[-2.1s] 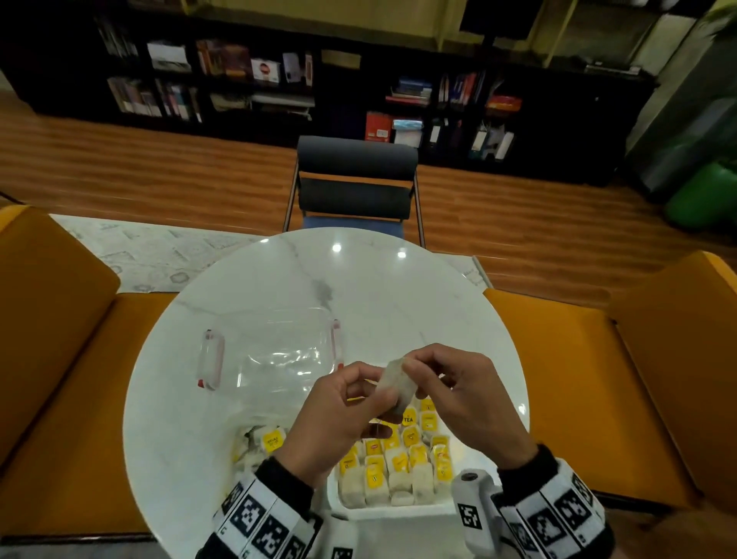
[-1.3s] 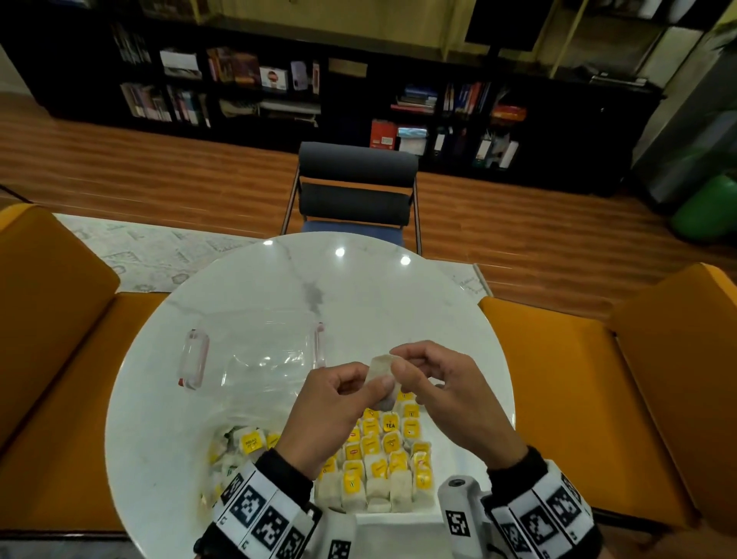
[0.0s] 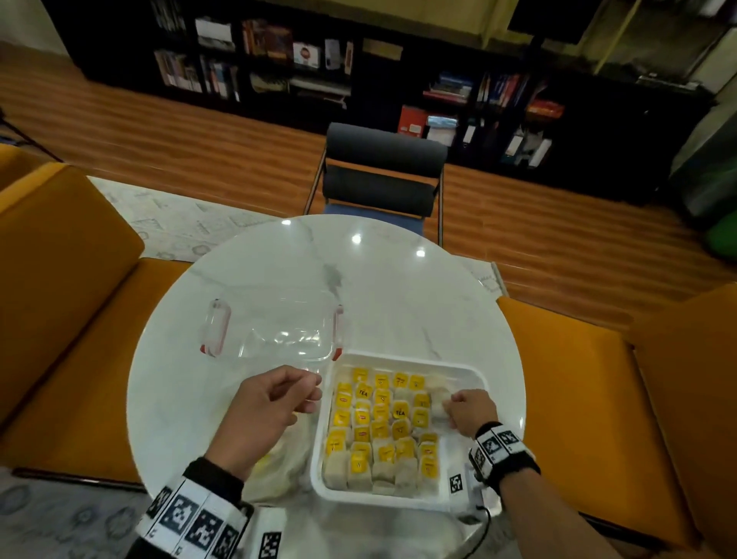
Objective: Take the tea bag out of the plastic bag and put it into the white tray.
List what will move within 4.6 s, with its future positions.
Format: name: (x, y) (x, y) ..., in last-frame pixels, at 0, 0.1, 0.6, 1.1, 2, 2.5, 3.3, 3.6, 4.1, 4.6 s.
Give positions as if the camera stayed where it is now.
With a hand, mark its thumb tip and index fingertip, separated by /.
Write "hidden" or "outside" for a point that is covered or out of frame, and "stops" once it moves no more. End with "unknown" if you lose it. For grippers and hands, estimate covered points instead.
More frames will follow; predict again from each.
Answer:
bunch of tea bags: hidden hidden hidden hidden hidden (220, 425) (209, 411) (226, 416) (220, 422) (271, 415)
left hand: (310, 379)/(318, 384) (298, 384)/(306, 387) (236, 377)/(231, 395) (216, 447)/(244, 431) (216, 450)/(223, 452) (221, 411)/(209, 415) (212, 396)/(219, 388) (223, 398)/(239, 394) (235, 369)/(263, 392) (287, 373)/(313, 384)
right hand: (446, 407)/(447, 413) (441, 409)/(440, 414) (425, 379)/(442, 384) (262, 442)/(255, 437) (268, 463)/(268, 453) (258, 463)/(269, 453) (262, 409)/(269, 423) (231, 399)/(235, 415) (215, 423)/(212, 414) (265, 392)/(278, 392)

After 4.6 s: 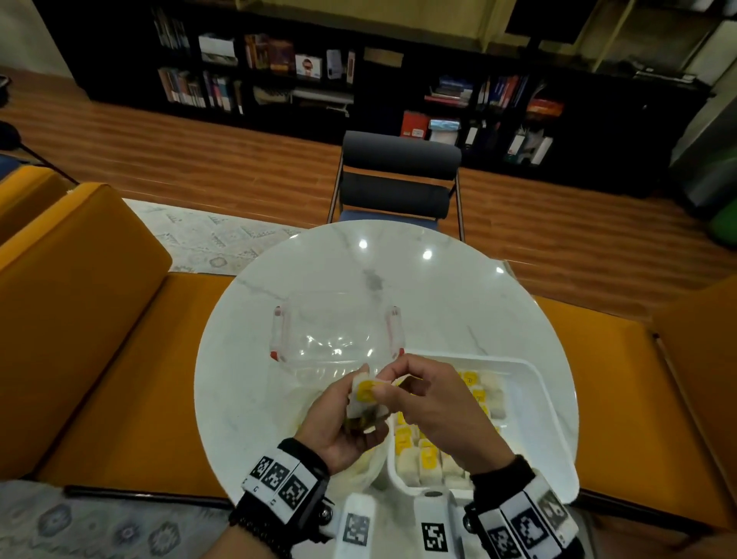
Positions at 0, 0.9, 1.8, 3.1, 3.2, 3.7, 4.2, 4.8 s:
bunch of tea bags: (360, 413) (421, 416) (487, 394) (508, 370) (514, 371) (469, 400) (449, 411) (460, 403)
tea bag with yellow tag: (365, 392) (437, 398) (522, 351) (560, 347) (559, 351) (523, 404) (506, 414) (516, 417)
left hand: (373, 371)/(394, 381) (438, 375)/(446, 367) (509, 344)/(504, 358) (539, 344)/(533, 335) (545, 347)/(539, 349) (480, 364)/(476, 372) (457, 385)/(460, 381) (459, 374)/(476, 380)
right hand: (374, 388)/(384, 387) (435, 386)/(440, 385) (520, 337)/(522, 343) (557, 344)/(552, 337) (553, 347)/(549, 338) (527, 401)/(520, 398) (508, 418)/(507, 412) (503, 385)/(510, 376)

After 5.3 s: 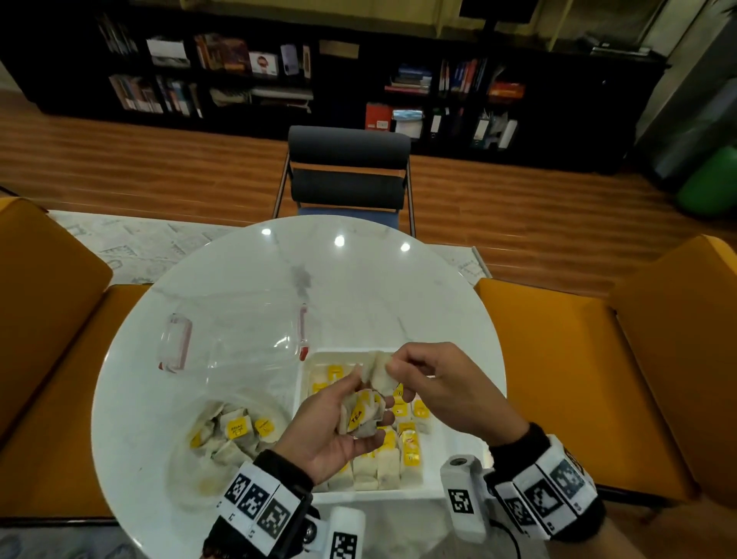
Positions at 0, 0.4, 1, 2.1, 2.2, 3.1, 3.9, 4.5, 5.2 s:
bunch of tea bags: (362, 413) (343, 403) (365, 392) (365, 372) (343, 371) (333, 404) (366, 404) (356, 382) (361, 377)
tea bag: (381, 372) (403, 368) (400, 363) (419, 366) (431, 361) (426, 430) stops
tea bag with yellow tag: hidden hidden hidden hidden hidden hidden (396, 399) (409, 373) (425, 384)
left hand: (365, 369)/(388, 387) (364, 347)/(380, 375) (404, 370)/(403, 376) (404, 366)/(400, 371) (379, 358)/(380, 365) (341, 383)/(356, 372) (373, 353)/(398, 369) (398, 353)/(399, 366) (399, 366)/(397, 373)
right hand: (388, 364)/(391, 383) (413, 355)/(413, 380) (411, 356)/(410, 362) (427, 361)/(427, 363) (436, 356)/(439, 363) (416, 398)/(427, 390) (396, 374)/(394, 392) (428, 351)/(416, 366) (429, 383)/(436, 389)

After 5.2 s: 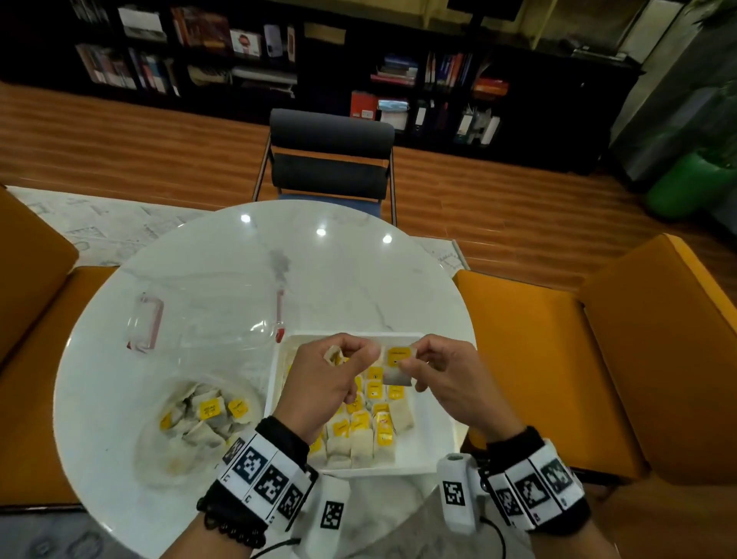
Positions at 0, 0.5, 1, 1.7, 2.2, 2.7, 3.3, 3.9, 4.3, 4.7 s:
bunch of tea bags: (335, 357) (300, 384) (317, 385) (335, 389) (330, 373) (322, 339) (340, 349) (309, 376) stops
tea bag with yellow tag: (398, 364) (404, 433) stops
tea bag with yellow tag: hidden hidden hidden (369, 361) (380, 378) (373, 341) (408, 338) (403, 442) (407, 449) (403, 449)
left hand: (374, 347)/(371, 354) (325, 356)/(336, 362) (326, 353)/(346, 349) (356, 343)/(373, 359) (375, 378)/(369, 382) (372, 326)/(362, 338) (377, 342)/(377, 338) (339, 362)/(347, 369) stops
right hand: (402, 364)/(409, 371) (417, 431)/(413, 430) (380, 374)/(392, 375) (385, 352)/(392, 359) (373, 376)/(370, 366) (382, 363)/(390, 362) (408, 340)/(408, 340) (411, 444)/(416, 442) (425, 432)/(421, 426) (412, 449)/(407, 462)

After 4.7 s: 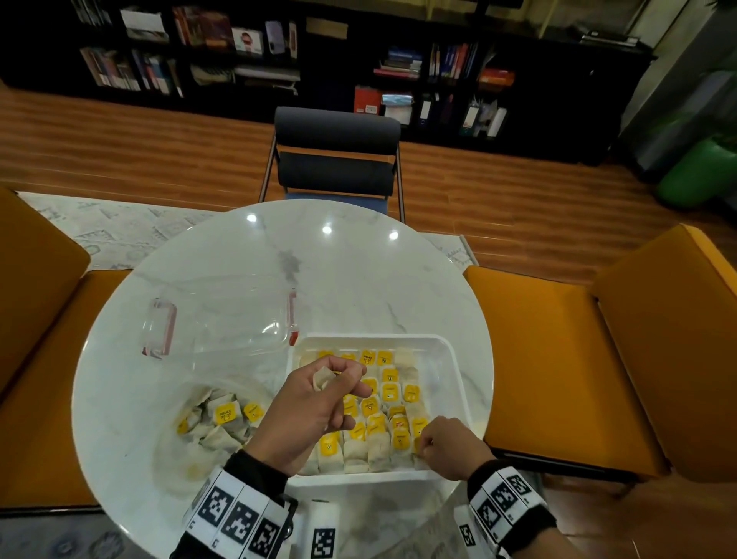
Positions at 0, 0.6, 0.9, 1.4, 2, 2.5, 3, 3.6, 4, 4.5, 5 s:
bunch of tea bags: (325, 379) (323, 393) (323, 391) (349, 391) hidden hidden hidden hidden hidden hidden hidden
tea bag with yellow tag: hidden hidden hidden (353, 384) (417, 356) (405, 362) (416, 388) (430, 357) (416, 354) stops
tea bag: hidden hidden hidden hidden hidden hidden (372, 389) (343, 427) (326, 449) (303, 386) (353, 351)
left hand: (356, 366)/(363, 371) (329, 350)/(353, 356) (328, 348)/(360, 353) (347, 343)/(388, 342) (415, 360)/(401, 334) (399, 351)/(384, 363) (417, 392)/(401, 401) (369, 476)/(353, 466) (354, 455)/(344, 451) (317, 344)/(339, 354) (361, 316)/(390, 308)
right hand: (429, 449)/(424, 462) (429, 424)/(419, 422) (423, 419)/(415, 410) (360, 382)/(369, 379) (432, 359)/(406, 360) (409, 361)/(407, 370) (416, 379)/(415, 362) (442, 360)/(436, 354) (424, 359)/(422, 352) (420, 366)/(420, 367) (359, 355)/(370, 359)

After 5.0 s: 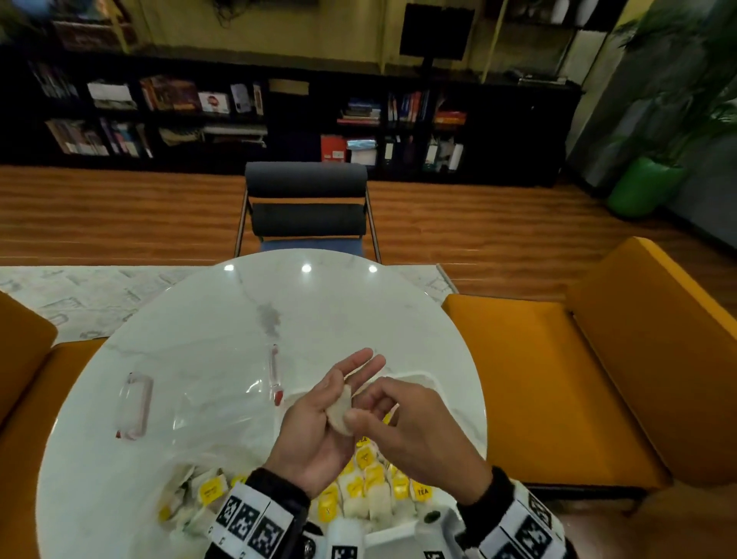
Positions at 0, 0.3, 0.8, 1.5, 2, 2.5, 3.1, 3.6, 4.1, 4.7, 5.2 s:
tea bag: (340, 410) (368, 418) (395, 357) (397, 349) (392, 344) (390, 342) (393, 360) (414, 409) (403, 420) stops
left hand: (345, 372)/(373, 359) (373, 364)/(397, 351) (387, 351)/(393, 348) (387, 339)/(393, 336) (385, 332)/(391, 329) (384, 330)/(388, 325) (388, 366)/(389, 366) (374, 481)/(372, 489) (318, 470)/(320, 477) (201, 477)/(206, 492) (193, 524)/(206, 491)
right hand: (347, 415)/(358, 417) (371, 395)/(375, 403) (396, 345)/(399, 347) (410, 338)/(408, 331) (408, 342)/(406, 334) (409, 346)/(406, 338) (399, 365)/(399, 367) (431, 404)/(431, 400) (421, 413)/(422, 407) (353, 410)/(356, 417) (224, 497)/(232, 487)

